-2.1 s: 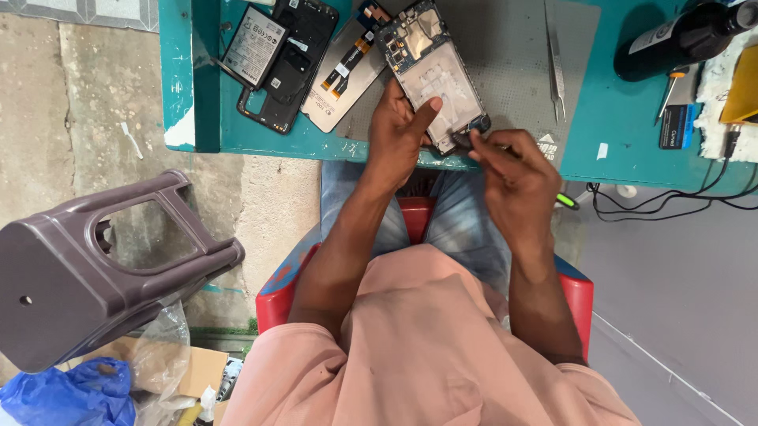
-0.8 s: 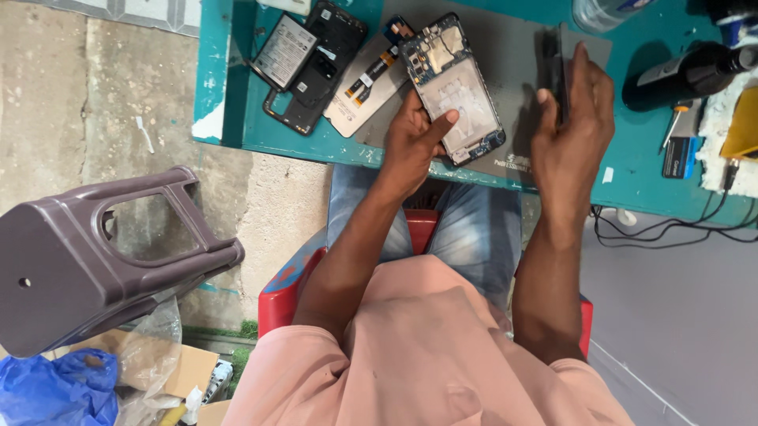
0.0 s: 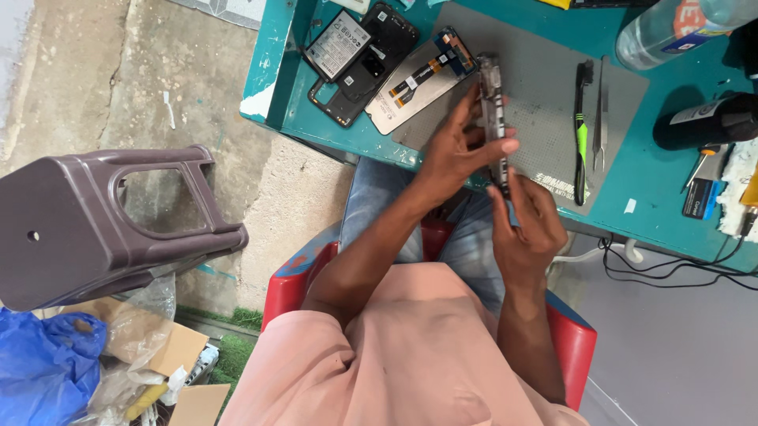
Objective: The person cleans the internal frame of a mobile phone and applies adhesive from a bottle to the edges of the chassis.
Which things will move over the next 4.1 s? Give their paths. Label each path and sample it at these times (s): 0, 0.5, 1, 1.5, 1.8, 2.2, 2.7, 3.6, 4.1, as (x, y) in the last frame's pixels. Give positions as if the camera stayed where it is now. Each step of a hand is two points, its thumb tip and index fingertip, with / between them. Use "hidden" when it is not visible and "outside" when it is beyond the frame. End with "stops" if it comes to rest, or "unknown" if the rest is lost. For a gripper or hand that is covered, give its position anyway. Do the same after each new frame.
phone chassis frame: (495, 124) (403, 126) (405, 123) (450, 83) (479, 78) (488, 74) (480, 65) stops
phone display panel with flex cable: (420, 80) (428, 73) (460, 85) (548, 107) (587, 127) (554, 155) (472, 151) (496, 165) (491, 171)
green and black toothbrush: (580, 130) (580, 130) (580, 130) (580, 130) (580, 130) (580, 130) (580, 130) (567, 149) (549, 145)
left hand: (510, 146)/(484, 79) (407, 143)/(402, 92) (407, 136)/(400, 89) (426, 76)/(457, 68) (460, 77)/(460, 91) (469, 79)/(454, 62) (431, 121)/(498, 104) (466, 114)/(536, 137) (443, 116)/(532, 142)
right hand: (492, 191)/(510, 170) (449, 99)/outside (459, 119)/(485, 16) (531, 140)/(586, 114) (560, 160)/(615, 143) (534, 188)/(587, 172) (460, 196)/(509, 160) (567, 160)/(576, 136) (561, 153)/(551, 132)

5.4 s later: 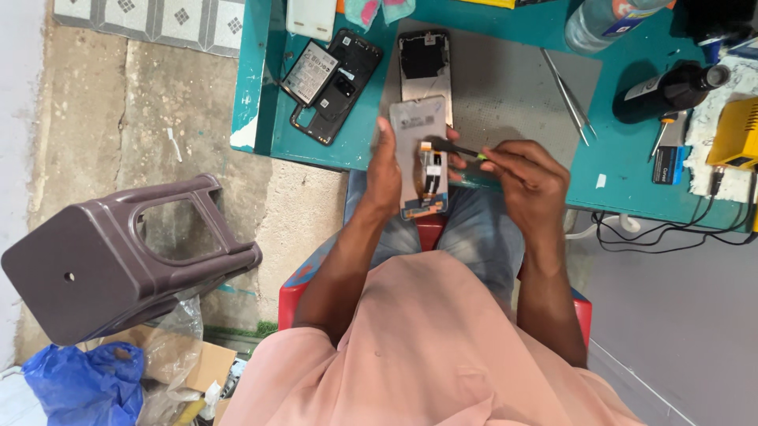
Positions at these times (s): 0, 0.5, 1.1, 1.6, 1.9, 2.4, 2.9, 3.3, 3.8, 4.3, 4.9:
phone chassis frame: (425, 71) (425, 71) (425, 71) (425, 71) (425, 71) (425, 71) (425, 71) (425, 71) (425, 71) (429, 90) (431, 87)
phone display panel with flex cable: (420, 157) (408, 148) (411, 151) (415, 159) (412, 160) (415, 163) (419, 165) (450, 178) (496, 173) (490, 58) (510, 63)
green and black toothbrush: (483, 156) (474, 194) (472, 199) (438, 193) (433, 201) (435, 166) (550, 107) (563, 84) stops
left hand: (376, 120)/(445, 117) (362, 110)/(426, 102) (365, 113)/(427, 103) (370, 120)/(433, 117) (364, 122)/(429, 116) (378, 124)/(434, 121) (383, 128)/(441, 124) (412, 137)/(470, 129) (433, 138)/(481, 133) (417, 106)/(392, 83) (412, 94)/(419, 84)
right hand: (491, 160)/(489, 145) (486, 198)/(481, 183) (497, 188)/(487, 175) (466, 182)/(450, 172) (455, 190)/(442, 182) (460, 167)/(445, 160) (560, 112)/(568, 82) (522, 180)/(475, 197) (541, 197)/(471, 178) (491, 96)/(488, 70) (507, 97)/(497, 70)

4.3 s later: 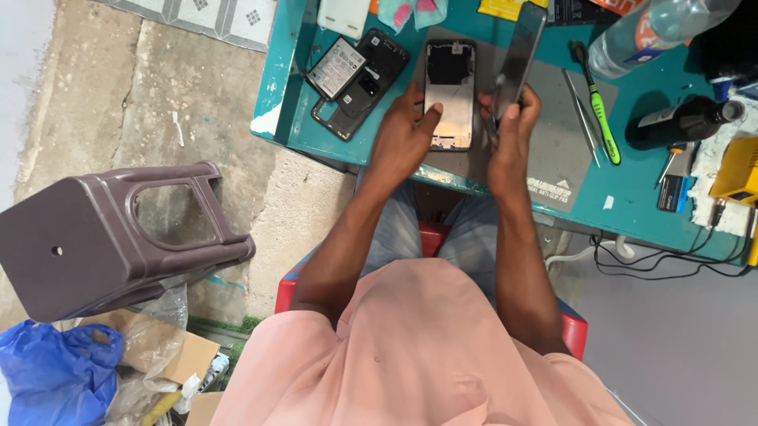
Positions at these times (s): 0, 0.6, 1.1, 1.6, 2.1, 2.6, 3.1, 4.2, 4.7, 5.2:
phone chassis frame: (450, 95) (452, 93) (460, 118) (424, 123) (429, 131) (435, 134) (441, 135) (440, 137) (444, 137) (447, 137)
phone display panel with flex cable: (516, 69) (535, 76) (550, 86) (541, 156) (538, 173) (536, 177) (528, 180) (543, 181) stops
left hand: (437, 109)/(412, 85) (432, 97)/(438, 89) (442, 140)/(452, 93) (427, 171)/(428, 76) (429, 191)/(430, 90) (435, 195)/(435, 95) (442, 198)/(442, 96) (440, 201)/(446, 98) (445, 201)/(449, 98) (451, 203)/(453, 101)
right hand: (515, 105)/(512, 81) (530, 108)/(520, 82) (540, 138)/(535, 105) (539, 219)/(555, 161) (537, 232)/(555, 177) (537, 232)/(553, 178) (528, 234)/(550, 177) (544, 241)/(565, 182) stops

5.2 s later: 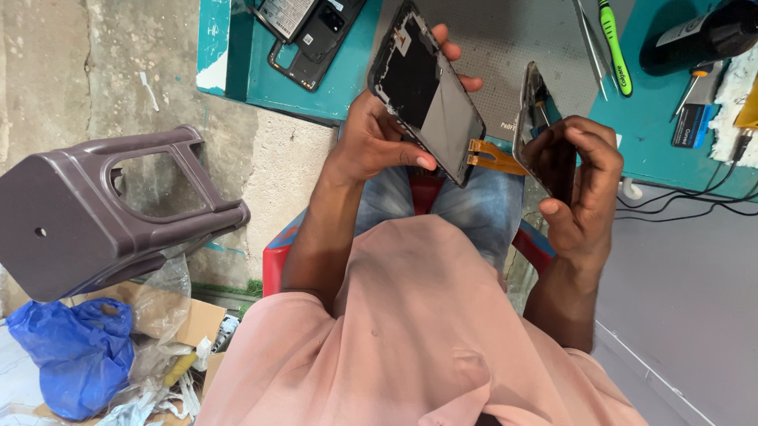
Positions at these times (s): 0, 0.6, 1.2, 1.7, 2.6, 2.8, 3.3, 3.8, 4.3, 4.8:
phone chassis frame: (426, 92) (415, 87) (416, 116) (423, 121) stops
phone display panel with flex cable: (546, 137) (582, 126) (499, 117) (490, 115) stops
left hand: (437, 170)/(435, 44) (422, 148)/(425, 32) (411, 125)/(454, 95) (431, 129)/(462, 96) (432, 121)/(465, 95) stops
right hand: (543, 208)/(572, 136) (582, 203)/(584, 130) (550, 132)/(472, 121) (511, 138)/(513, 115) (491, 141)/(491, 117) (496, 148)/(483, 130) (465, 179)/(473, 138) (468, 151)/(482, 123) (472, 137)/(484, 125) (476, 130)/(481, 122)

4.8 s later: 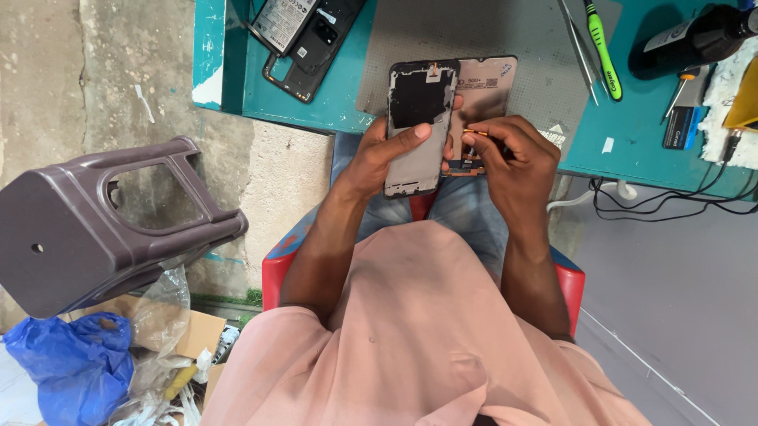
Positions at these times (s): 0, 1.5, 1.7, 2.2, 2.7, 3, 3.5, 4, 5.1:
phone chassis frame: (420, 125) (426, 133) (427, 134) (424, 130) (414, 122) (418, 115) (413, 86) stops
phone display panel with flex cable: (482, 115) (490, 127) (490, 128) (485, 124) (486, 120) (518, 115) (512, 133) (510, 130) (505, 133)
left hand: (426, 126)/(454, 101) (433, 133)/(459, 118) (432, 136)/(454, 131) (426, 128)/(457, 112) (404, 108)/(455, 103) (358, 87)/(460, 77) (366, 84)/(426, 36) (366, 94)/(417, 36) (369, 113)/(417, 39)
right hand: (469, 134)/(474, 126) (468, 127)/(489, 101) (467, 130)/(480, 105) (465, 132)/(472, 105) (524, 166)/(485, 113) (536, 173)/(514, 110) (487, 207)/(516, 155) (489, 202)/(517, 152) (485, 206)/(521, 156)

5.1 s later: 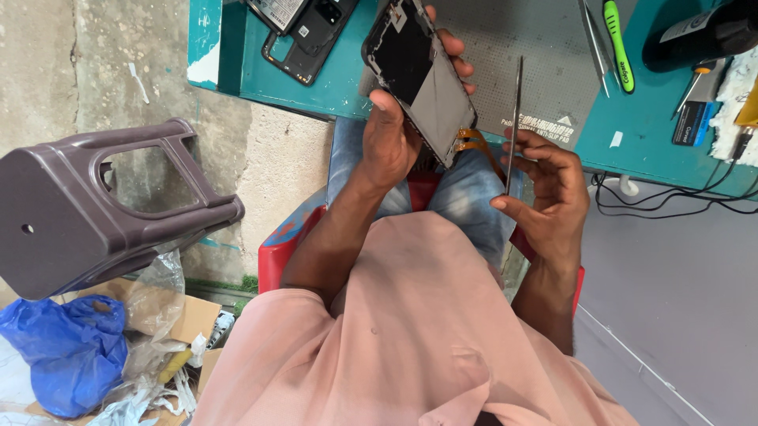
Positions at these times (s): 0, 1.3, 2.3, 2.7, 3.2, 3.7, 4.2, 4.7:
phone chassis frame: (419, 80) (424, 85) (421, 85) (426, 85) stops
phone display panel with flex cable: (514, 128) (489, 132) (492, 133) (508, 140) (508, 141) stops
left hand: (375, 103)/(427, 26) (389, 116)/(424, 31) (384, 110)/(424, 34) (395, 118)/(425, 33) (402, 123)/(427, 37) (404, 125)/(429, 39) (404, 125)/(431, 39) (400, 119)/(428, 36)

